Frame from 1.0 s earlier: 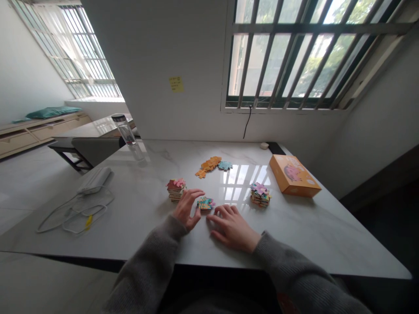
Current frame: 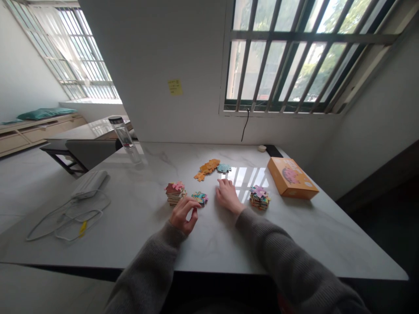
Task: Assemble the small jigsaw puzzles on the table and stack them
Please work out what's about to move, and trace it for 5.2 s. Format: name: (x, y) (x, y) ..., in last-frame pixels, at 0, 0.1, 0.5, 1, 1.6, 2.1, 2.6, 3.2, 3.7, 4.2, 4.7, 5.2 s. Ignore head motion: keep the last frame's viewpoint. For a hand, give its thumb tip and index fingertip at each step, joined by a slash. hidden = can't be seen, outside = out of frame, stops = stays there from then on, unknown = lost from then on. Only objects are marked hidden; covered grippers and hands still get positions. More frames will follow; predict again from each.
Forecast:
bunch of teal-backed puzzle pieces: (224, 168) (224, 168) (222, 167) (220, 180) (224, 203) (222, 206) (223, 211) (225, 215) stops
red and pink puzzle piece: hidden hidden hidden hidden hidden hidden hidden hidden (227, 212) (224, 203) (225, 205) (229, 200)
left hand: (195, 209)/(201, 209) (194, 208)/(199, 208) (194, 209)/(200, 210) (199, 212)/(204, 213) (219, 207)/(221, 195) (223, 215)/(217, 207) (227, 218)/(217, 209) (221, 221)/(221, 216) (215, 220)/(220, 218) (215, 213)/(220, 208) (217, 211)/(221, 204) (222, 212)/(223, 195)
right hand: (218, 189)/(218, 180) (220, 179)/(220, 172) (221, 168)/(222, 165) (222, 184)/(218, 176) (224, 206)/(224, 202) (227, 209)/(223, 206) (228, 204)/(225, 207) (227, 206)/(222, 208) (229, 203)/(223, 202) (229, 204)/(224, 199) (231, 206)/(226, 198) (233, 207)/(230, 198)

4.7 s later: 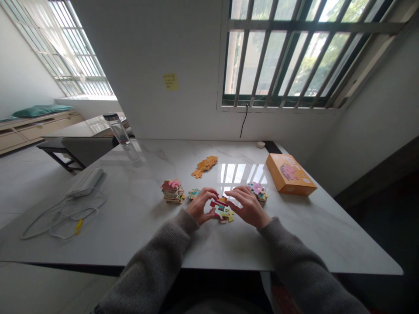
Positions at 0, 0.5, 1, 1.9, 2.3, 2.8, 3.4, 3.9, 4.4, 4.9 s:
red and pink puzzle piece: (221, 201) (224, 197) (257, 188) (254, 189) (253, 190) (256, 190) (260, 190) stops
mint green puzzle piece: (223, 212) (223, 212) (223, 212) (223, 212) (223, 212) (223, 212) (216, 196) (221, 205) (221, 203) (219, 201)
left hand: (213, 208)/(217, 201) (218, 209)/(219, 192) (214, 207)/(219, 202) (214, 207)/(219, 203) (214, 208)/(220, 203) (217, 219)/(222, 209) (216, 206)/(215, 194) (218, 210)/(220, 201) (218, 208)/(220, 199) (213, 208)/(218, 202)
right hand: (227, 202)/(222, 195) (230, 204)/(226, 194) (260, 194)/(261, 190) (252, 201)/(248, 193) (255, 204)/(249, 195) (233, 200)/(227, 190) (222, 197)/(219, 185) (223, 197)/(221, 184) (223, 196)/(223, 188) (225, 194)/(224, 184)

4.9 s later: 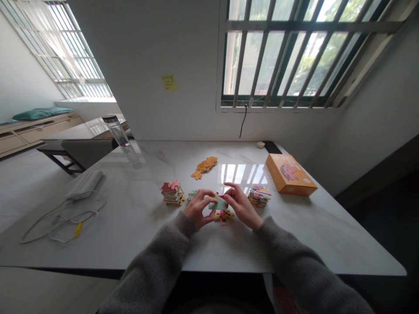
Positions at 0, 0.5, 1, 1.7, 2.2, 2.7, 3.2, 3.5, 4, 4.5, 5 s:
mint green puzzle piece: (219, 202) (171, 184) stops
pink and yellow puzzle piece: hidden (222, 213) (222, 213) (222, 213) (221, 210) (218, 208) (239, 196) (258, 191) stops
left hand: (213, 209)/(218, 204) (164, 190)/(169, 185) (162, 190)/(166, 186) (202, 207)/(207, 206) (214, 214)/(218, 207) (210, 213)/(215, 204) (214, 215)/(219, 200) (216, 216)/(221, 210) (220, 220)/(221, 210) (221, 224)/(222, 212) (223, 215)/(221, 207)
right hand: (225, 196)/(224, 185) (225, 199)/(223, 187) (226, 200)/(223, 187) (228, 198)/(223, 188) (228, 198)/(224, 188) (222, 212)/(219, 201) (244, 202)/(241, 196) (264, 197)/(264, 191) (249, 209)/(244, 205) (230, 222)/(227, 214) (230, 213)/(229, 197)

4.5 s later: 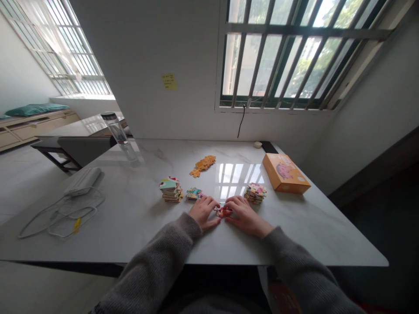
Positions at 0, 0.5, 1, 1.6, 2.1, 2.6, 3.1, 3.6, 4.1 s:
orange and red puzzle piece: (223, 211) (223, 205) (224, 206) (221, 207) (210, 200) (166, 180) (168, 179) stops
left hand: (218, 220)/(219, 209) (220, 211)/(219, 203) (219, 214)/(221, 208) (219, 215)/(222, 208) (205, 209)/(211, 203) (159, 188)/(161, 184) (162, 188)/(165, 185) (163, 189)/(167, 184) (211, 213)/(216, 209)
right hand: (227, 218)/(224, 210) (227, 209)/(226, 194) (227, 198)/(226, 188) (226, 202)/(225, 189) (229, 198)/(227, 190) (226, 202)/(223, 193) (227, 204)/(223, 194) (226, 212)/(221, 200) (229, 212)/(219, 204)

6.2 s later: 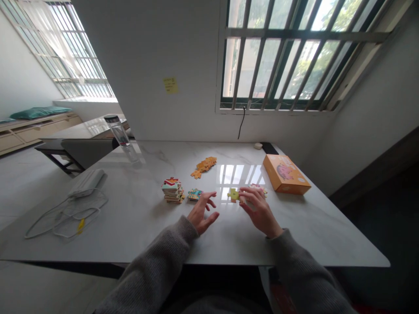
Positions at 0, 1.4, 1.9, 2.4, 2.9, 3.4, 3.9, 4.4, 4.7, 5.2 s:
lime green and pink puzzle piece: (234, 194) (255, 188) stops
bunch of orange-backed puzzle pieces: (201, 169) (200, 170) (199, 171) (202, 170) (214, 204) (215, 205) (218, 202) (221, 207) stops
left hand: (217, 213)/(217, 194) (191, 205)/(197, 205) (195, 208)/(200, 208) (196, 208)/(201, 209) (202, 214)/(204, 210) (209, 213)/(211, 210) (225, 209)/(224, 192) (225, 214)/(225, 196) (224, 217)/(225, 198) (219, 214)/(222, 202)
right hand: (242, 202)/(238, 195) (196, 173)/(201, 163) (193, 174)/(199, 165) (200, 173)/(199, 168) (214, 211)/(207, 191) (218, 213)/(212, 202) (221, 209)/(216, 203) (228, 216)/(218, 203) (226, 215)/(220, 205) (226, 213)/(222, 207)

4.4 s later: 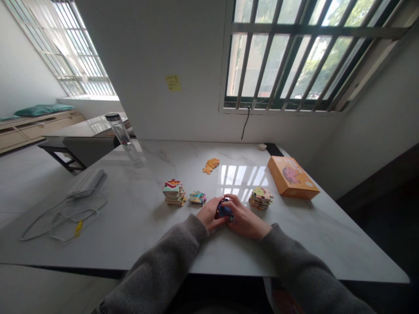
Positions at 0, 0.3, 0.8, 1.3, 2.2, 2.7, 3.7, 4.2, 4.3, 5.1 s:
dark blue puzzle piece: hidden (225, 213) (223, 211) (214, 201) (197, 198) (197, 195) (197, 195) hidden hidden hidden
blue patterned puzzle piece: hidden hidden hidden (224, 210) (224, 210) (224, 210) (222, 202) (196, 195) stops
left hand: (228, 219)/(228, 199) (227, 221)/(229, 202) (222, 219)/(225, 206) (210, 207)/(214, 202) (187, 203)/(190, 202) (195, 206)/(198, 206) (192, 208)/(196, 208) (188, 206)/(192, 205) stops
right hand: (231, 221)/(221, 207) (230, 220)/(224, 210) (230, 218)/(226, 211) (230, 212)/(225, 200) (203, 203)/(200, 197) (207, 197)/(204, 194) (223, 209)/(221, 203) (197, 202)/(196, 197) (196, 204)/(196, 197) (192, 205)/(192, 196)

